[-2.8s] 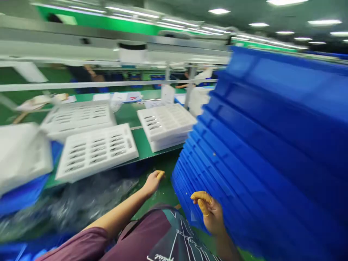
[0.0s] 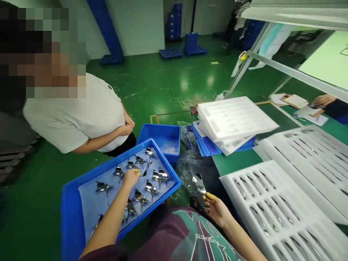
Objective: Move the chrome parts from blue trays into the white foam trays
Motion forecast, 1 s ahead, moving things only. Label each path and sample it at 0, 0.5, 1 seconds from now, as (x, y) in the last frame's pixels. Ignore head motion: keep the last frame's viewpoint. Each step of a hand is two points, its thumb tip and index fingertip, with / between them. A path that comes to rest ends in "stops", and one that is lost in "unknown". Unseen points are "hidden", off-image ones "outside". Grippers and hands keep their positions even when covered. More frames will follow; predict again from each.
chrome part: (198, 184) (233, 174) (268, 171)
chrome part: (145, 172) (162, 170) (190, 168)
right hand: (206, 195)/(207, 196) (246, 183)/(247, 184) (281, 181)/(278, 179)

